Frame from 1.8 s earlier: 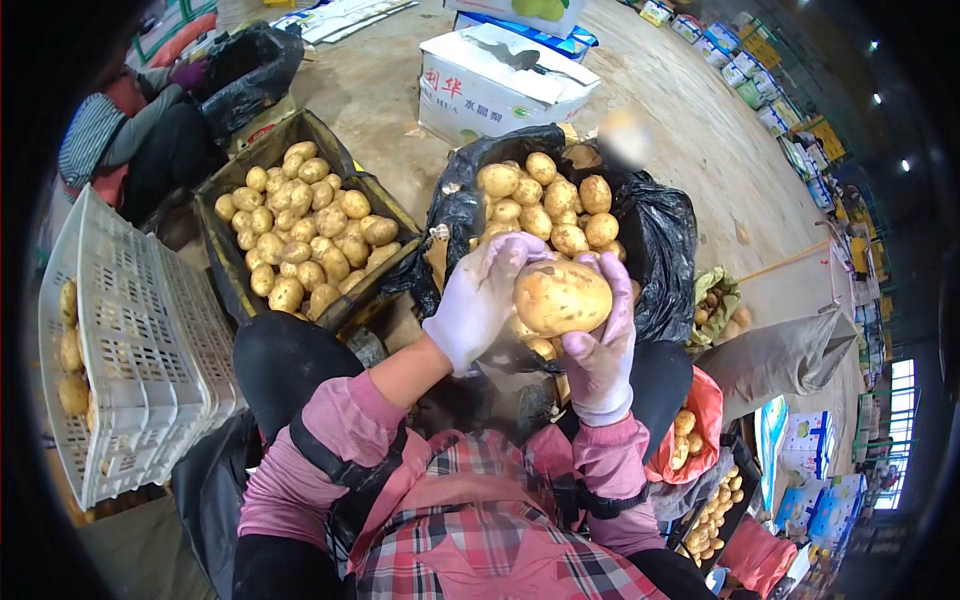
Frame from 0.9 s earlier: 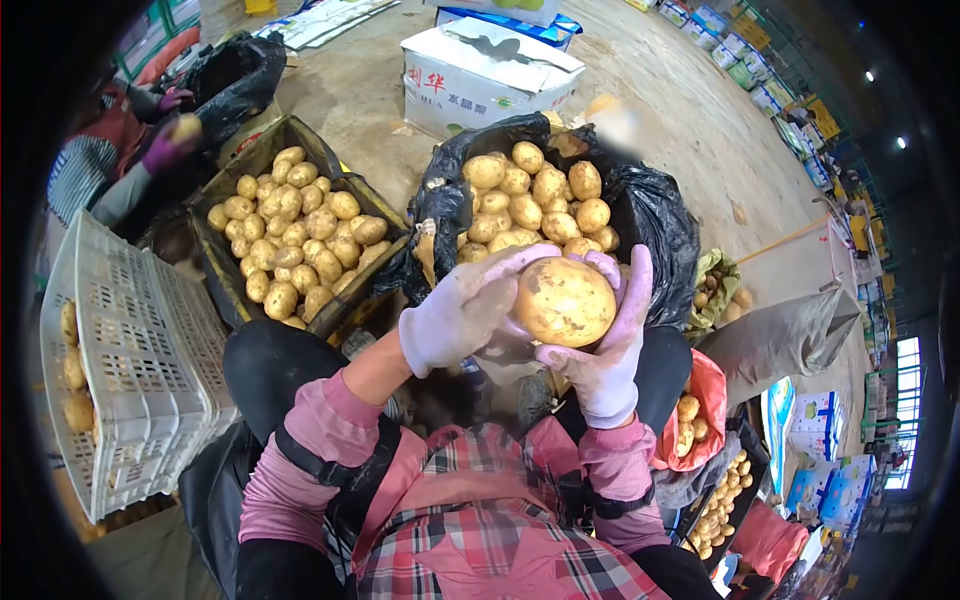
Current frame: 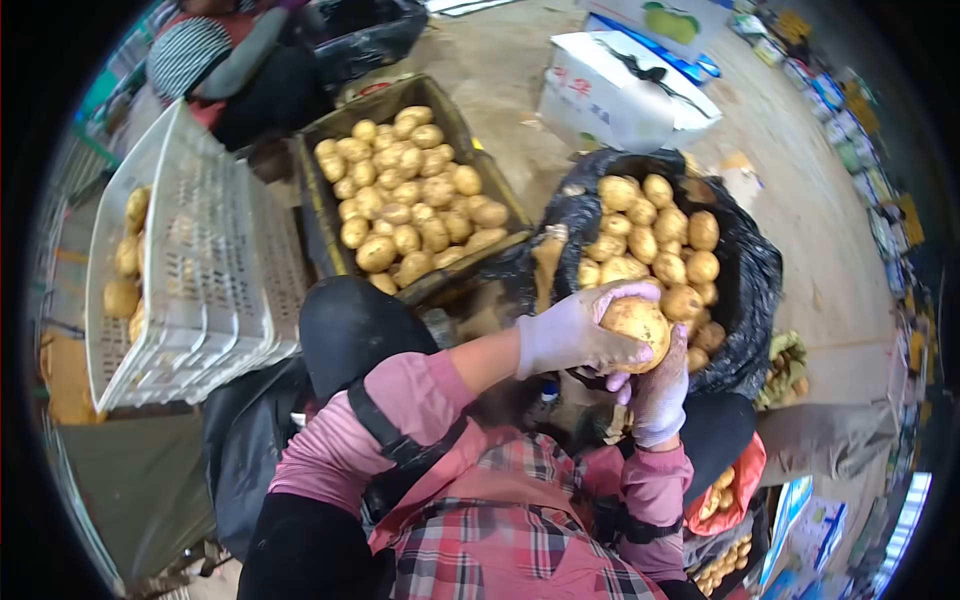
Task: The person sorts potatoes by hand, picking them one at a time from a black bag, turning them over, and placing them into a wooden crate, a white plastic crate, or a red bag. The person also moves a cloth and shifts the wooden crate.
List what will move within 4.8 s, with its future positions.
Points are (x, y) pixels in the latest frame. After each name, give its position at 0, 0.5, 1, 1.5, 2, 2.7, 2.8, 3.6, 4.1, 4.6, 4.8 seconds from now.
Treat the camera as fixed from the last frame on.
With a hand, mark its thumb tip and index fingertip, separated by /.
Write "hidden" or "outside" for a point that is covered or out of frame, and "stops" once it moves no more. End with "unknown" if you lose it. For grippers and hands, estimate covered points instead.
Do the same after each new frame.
large yellow potato: (634, 333) (446, 245) stops
yellow potato with dark patches: hidden hidden (628, 275) (621, 270) (589, 309) (611, 344) (608, 342) (631, 352) (589, 319) (399, 260) hidden
left hand: (641, 344)/(651, 311) (458, 248)/(451, 230) (553, 299)/(548, 283) (558, 297)/(560, 281) (593, 319)/(580, 269) (606, 334)/(611, 299) (599, 331)/(604, 296) (579, 320)/(585, 307) (567, 289)/(602, 286) (418, 250)/(400, 244) (383, 259)/(363, 253)
right hand: (686, 325)/(628, 327) (657, 322)/(653, 313) (652, 287)/(659, 271) (603, 293)/(622, 253) (559, 348)/(616, 274) (661, 333)/(598, 320) (656, 323)/(595, 315) (676, 341)/(618, 322) (602, 348)/(621, 309) (611, 331)/(611, 324) (609, 332)/(608, 325)

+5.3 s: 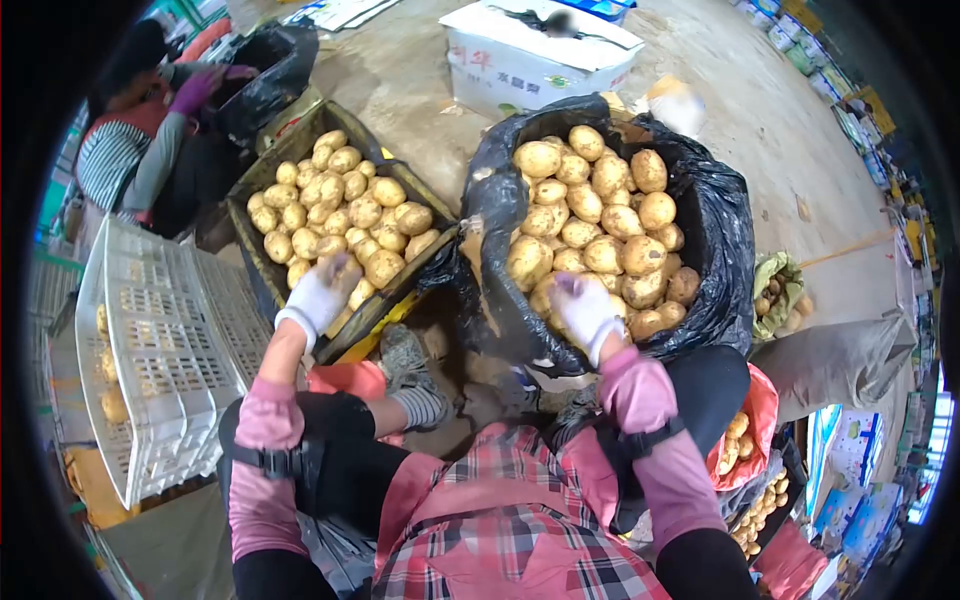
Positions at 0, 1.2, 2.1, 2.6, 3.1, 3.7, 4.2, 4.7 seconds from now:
oval yellow potato: (603, 255) (545, 313) (549, 336) (565, 335) (552, 329) (341, 295) hidden hidden
left hand: (350, 279)/(341, 259) (505, 348)/(513, 304) (493, 372)/(512, 316) (518, 381)/(533, 335) (515, 378)/(524, 308) (358, 290)/(322, 271) (375, 273)/(355, 262) (497, 323)/(503, 299)
right hand: (551, 284)/(551, 283) (541, 355)/(546, 297) (522, 399)/(584, 295) (532, 408)/(607, 296) (531, 386)/(556, 323) (549, 321)/(551, 310) (550, 319)/(552, 311) (624, 260)/(635, 234)

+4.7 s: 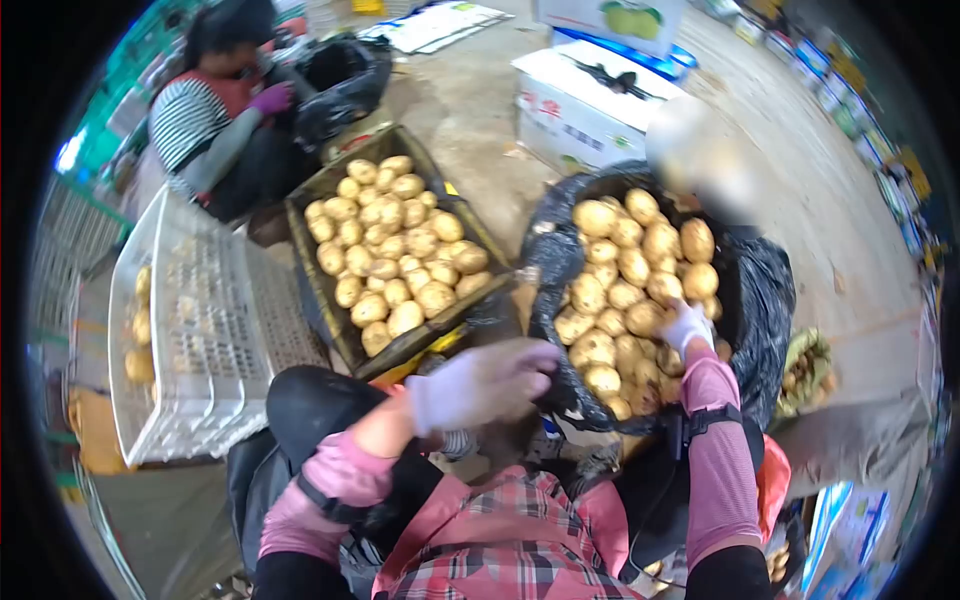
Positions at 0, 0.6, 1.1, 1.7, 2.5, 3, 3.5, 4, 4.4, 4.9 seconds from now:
large golden potato: (646, 318) (573, 376) (558, 416) (572, 407) (595, 412) (569, 402) (498, 357) (353, 277) hidden hidden
left hand: (543, 376)/(550, 353) (550, 336)/(593, 347) (535, 366)/(582, 370) (553, 367)/(581, 350) (574, 392)/(578, 354) (562, 447)/(581, 345) (505, 379)/(500, 327) (373, 276)/(336, 266) (376, 288)/(354, 262) (403, 289)/(389, 280)
right hand: (663, 327)/(677, 302) (556, 386)/(600, 314) (611, 390)/(602, 368) (563, 451)/(616, 360) (653, 427)/(634, 355) (564, 418)/(626, 346) (588, 360)/(597, 343) (572, 366)/(577, 357) (569, 367)/(576, 357) (590, 320)/(603, 298)

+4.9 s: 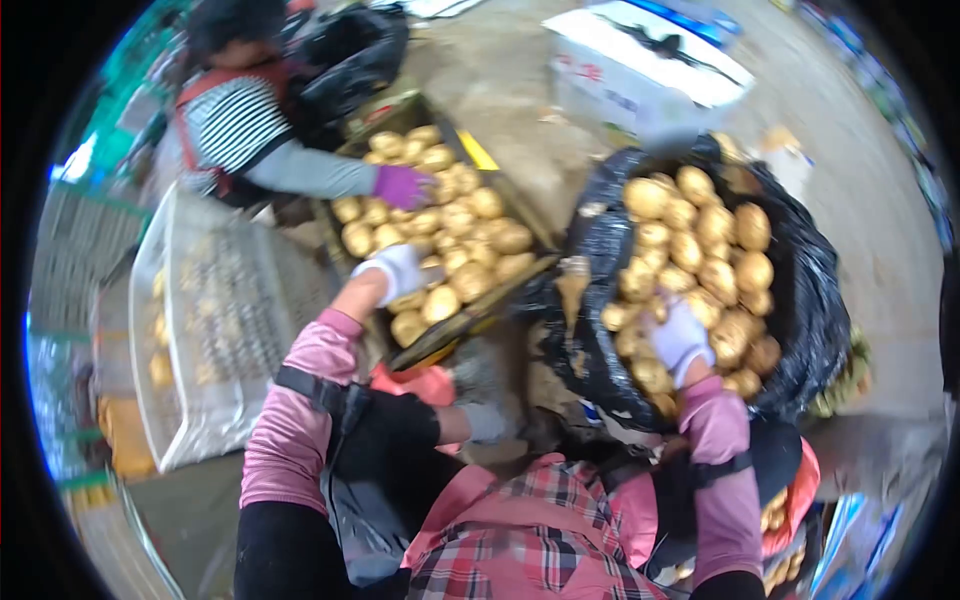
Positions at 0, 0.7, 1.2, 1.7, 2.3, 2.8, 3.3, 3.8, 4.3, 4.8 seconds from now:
spotted yellow potato: (701, 307) (663, 359) (657, 411) (622, 419) (567, 394) (425, 271) hidden hidden hidden hidden
round yellow potato: (753, 271) (753, 271) (753, 271) (753, 271) (753, 271) (753, 271) (753, 271) (754, 267) (695, 285) (580, 368)
left hand: (437, 277)/(422, 266) (629, 419)/(624, 341) (623, 400)/(642, 393) (576, 480)/(635, 407) (525, 433)/(563, 372) (433, 281)/(430, 253) (475, 288)/(470, 257) (588, 415)/(605, 375) (599, 359)/(613, 335) (526, 351)/(579, 310)
right hand: (641, 315)/(654, 290) (631, 412)/(675, 332) (632, 471)/(692, 404) (597, 473)/(668, 398) (604, 408)/(609, 374) (607, 382)/(628, 358) (608, 384)/(631, 361) (738, 270)/(765, 263) (684, 321)/(706, 251) (557, 411)/(618, 323)

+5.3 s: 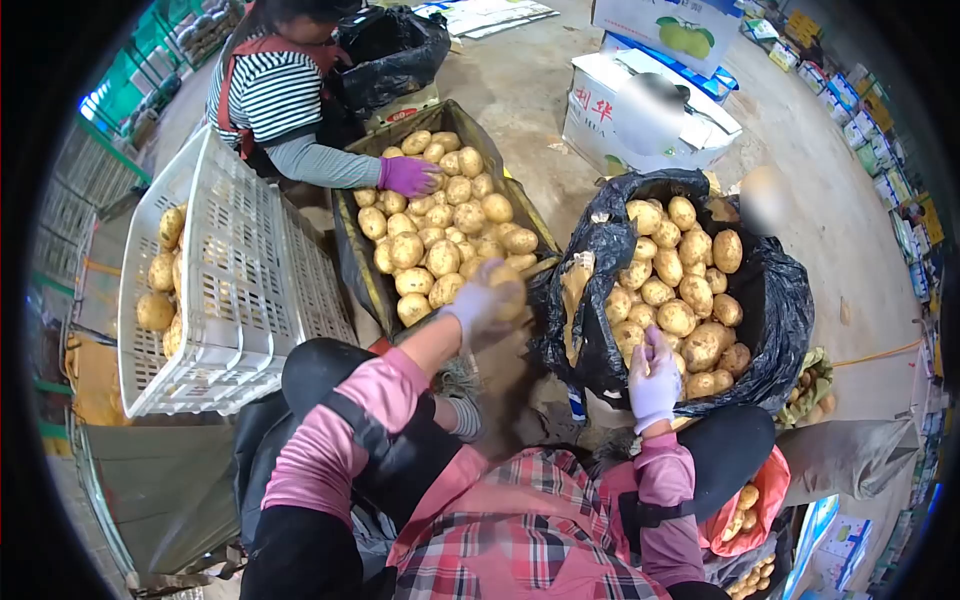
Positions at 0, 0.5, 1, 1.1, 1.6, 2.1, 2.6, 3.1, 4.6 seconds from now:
round yellow potato: (502, 292) (484, 232) stops
pale oval potato: (642, 217) (642, 217) (642, 217) (642, 217) (636, 217) (626, 284) (579, 287) (498, 258) (510, 258)
left hand: (518, 286)/(507, 263) (477, 242)/(492, 220) (595, 345)/(598, 307) (588, 360)/(586, 327) (564, 363)/(565, 336) (598, 337)/(584, 258) (582, 313)/(579, 248) (500, 265)/(490, 239) (616, 367)/(616, 339)
right hand: (639, 346)/(647, 331) (631, 350)/(632, 342) (640, 330)/(637, 323) (652, 292)/(651, 282) (638, 233)/(640, 198) (670, 279)/(616, 264) (606, 302)/(609, 268) (619, 345)/(622, 340) (656, 317)/(675, 299)

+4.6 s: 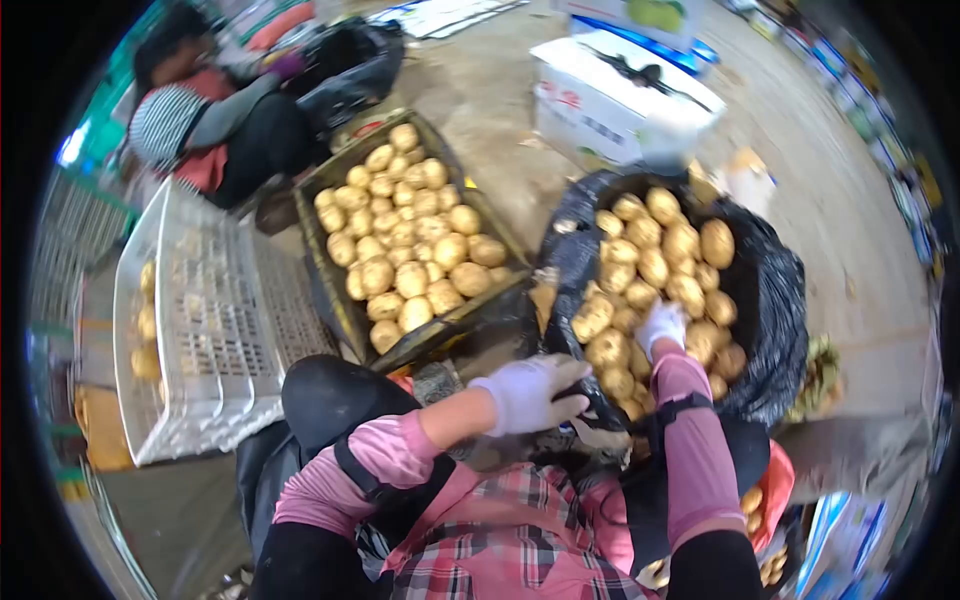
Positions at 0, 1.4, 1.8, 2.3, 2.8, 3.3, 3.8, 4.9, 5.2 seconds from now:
large blemished potato: hidden (610, 349) (619, 339) (757, 501) (754, 488) (750, 480) stops
rough-skinned potato: hidden hidden hidden hidden hidden hidden hidden (662, 319) (722, 362)
red bag of potatoes: (765, 499) (765, 499) (765, 499) (765, 499) (765, 499) (753, 515) (743, 532) (735, 539) (732, 542)
left hand: (580, 401)/(582, 366) (599, 394)/(587, 296) (579, 319)/(617, 343) (561, 309)/(579, 324) (670, 381)/(663, 364) (699, 449)/(700, 423) (670, 425)/(668, 402) (551, 329)/(558, 319) (594, 362)/(598, 348)
right hand: (639, 323)/(661, 302) (626, 424)/(631, 325) (644, 416)/(685, 345) (763, 508)/(781, 507) (763, 505)/(781, 496) (717, 521)/(715, 523) (693, 567)/(692, 567) (651, 323)/(661, 313) (747, 343)/(718, 346)

